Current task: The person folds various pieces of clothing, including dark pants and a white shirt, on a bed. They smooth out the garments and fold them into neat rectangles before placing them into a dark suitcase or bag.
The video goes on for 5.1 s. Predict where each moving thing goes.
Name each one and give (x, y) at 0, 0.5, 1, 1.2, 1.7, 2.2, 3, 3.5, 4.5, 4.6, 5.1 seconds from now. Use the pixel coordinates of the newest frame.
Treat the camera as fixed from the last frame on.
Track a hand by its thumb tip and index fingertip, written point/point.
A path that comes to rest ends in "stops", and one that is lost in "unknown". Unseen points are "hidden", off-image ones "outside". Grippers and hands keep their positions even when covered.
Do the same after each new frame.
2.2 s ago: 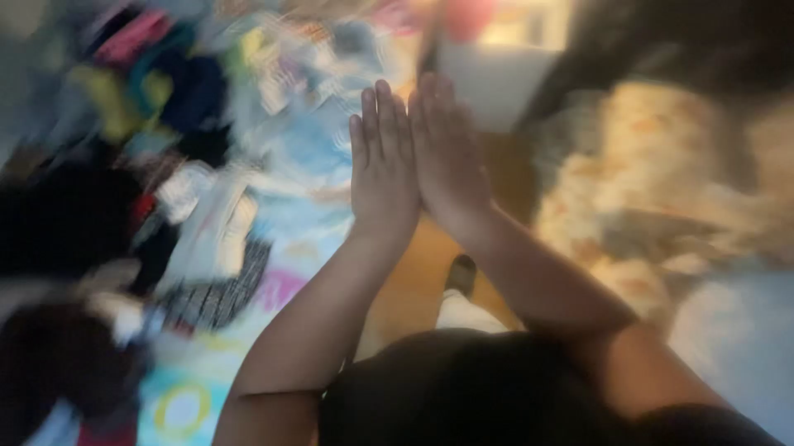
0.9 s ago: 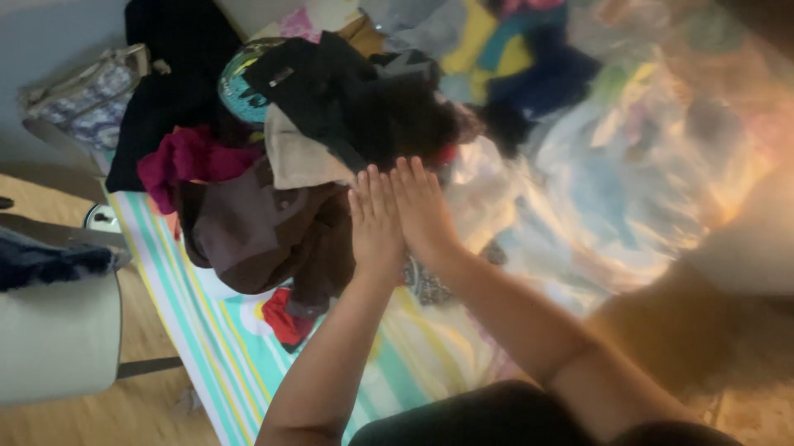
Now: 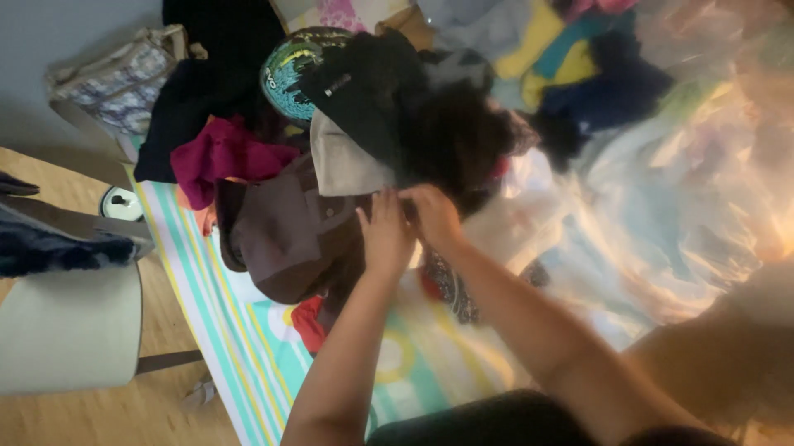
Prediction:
black shorts: (372, 109) (471, 222) (522, 388) (490, 343) (483, 309) (535, 345) (538, 439) (577, 430) (673, 355) (647, 335) (610, 246)
left hand: (411, 219)/(391, 189) (458, 291)/(465, 263) outside/(521, 406) (454, 326)/(458, 296) (469, 336)/(469, 297) outside/(529, 375) outside outside (756, 374)/outside (695, 320)/(740, 275) (602, 307)/(630, 284)
right hand: (417, 193)/(405, 194) (508, 313)/(517, 270) (619, 388)/(626, 352) (604, 418)/(611, 395) (530, 435)/(543, 392) (612, 426)/(647, 417) outside outside outside (763, 335)/outside (619, 307)/(629, 293)

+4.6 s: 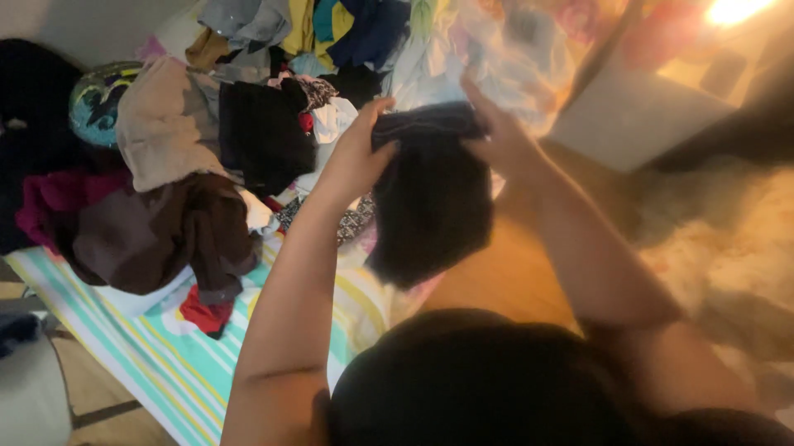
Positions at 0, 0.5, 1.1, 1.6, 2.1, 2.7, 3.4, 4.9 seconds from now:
black shorts: (431, 192) (404, 139) (404, 198) (415, 198) (428, 129) (427, 209) (495, 170) outside
left hand: (394, 149)/(391, 100) (390, 186)/(401, 158) (375, 195)/(375, 198) (381, 194)/(376, 198) (392, 119)/(394, 117) (400, 211)/(381, 215) (459, 169)/(465, 162) outside
right hand: (459, 144)/(465, 78) (437, 189)/(437, 174) (439, 201)/(443, 203) (448, 197)/(456, 201) (492, 121)/(477, 120) (455, 222)/(457, 221) (538, 173)/(532, 161) outside

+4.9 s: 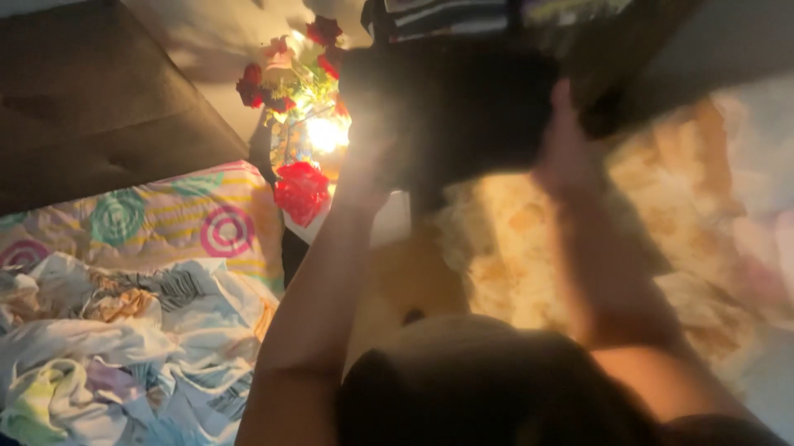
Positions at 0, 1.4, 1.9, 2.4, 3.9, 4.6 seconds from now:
black shorts: (447, 111) outside outside outside outside outside
left hand: (397, 135)/(402, 115) outside outside outside outside outside
right hand: (562, 83)/(515, 74) outside outside outside outside outside

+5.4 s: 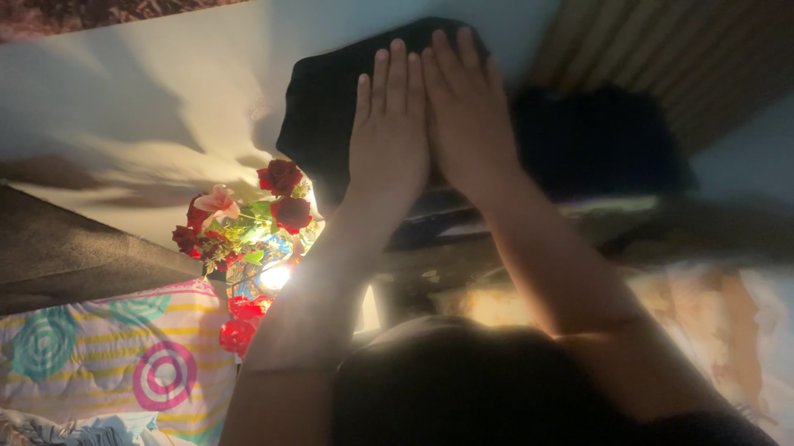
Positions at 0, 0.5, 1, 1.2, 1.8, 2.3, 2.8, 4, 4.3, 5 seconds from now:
left hand: (416, 112)/(411, 54) (391, 157)/(382, 92) (299, 265)/(284, 216) (283, 303)/(264, 262) outside outside outside outside outside outside
right hand: (427, 100)/(430, 49) (398, 176)/(403, 86) (284, 282)/(278, 232) (244, 369)/(230, 324) outside outside outside outside outside outside

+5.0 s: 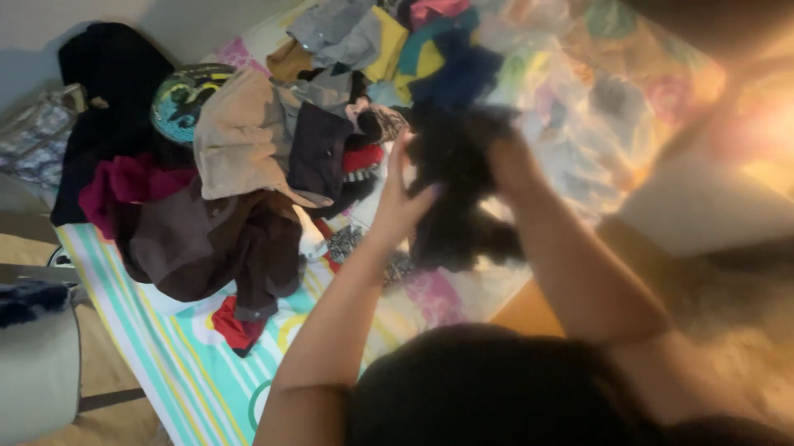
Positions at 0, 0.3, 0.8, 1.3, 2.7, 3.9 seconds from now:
black lace-trimmed garment: (457, 180) (500, 191) (517, 198) (494, 223) (492, 246) (492, 221)
left hand: (435, 188)/(403, 133) (464, 198)/(471, 186) (471, 183)/(449, 136) (482, 156)/(493, 155) (488, 191)/(494, 179) (455, 175)/(449, 174)
right hand: (477, 126)/(466, 118) (559, 120)/(549, 106) (589, 142)/(561, 127) (552, 167)/(577, 129) (522, 216)/(516, 185) (563, 186)/(569, 162)

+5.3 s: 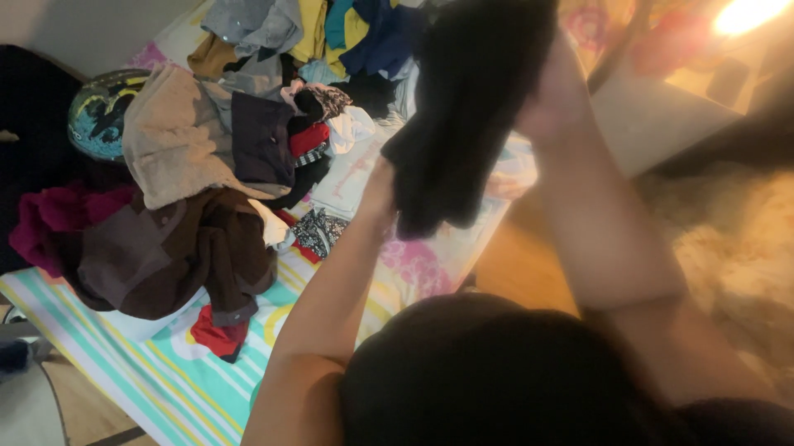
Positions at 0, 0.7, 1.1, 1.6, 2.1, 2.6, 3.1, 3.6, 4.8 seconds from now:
black lace-trimmed garment: (469, 111) (423, 138) (461, 128) (473, 131) (456, 129) (427, 169) (407, 171) (404, 154) (463, 187)
left hand: (405, 145)/(417, 131) (357, 120)/(356, 103) (365, 148)/(349, 141) (436, 151)/(438, 138) (421, 133)/(410, 118) (410, 146)/(406, 135) (397, 145)/(388, 125) (372, 135)/(376, 131) (449, 158)/(445, 134)
right hand: outside/(482, 13) (506, 104)/(515, 72) (551, 61)/(550, 12) (500, 88)/(486, 25) (515, 76)/(516, 44) (545, 61)/(547, 64) (453, 156)/(448, 144) (472, 130)/(473, 119) (452, 130)/(454, 129)

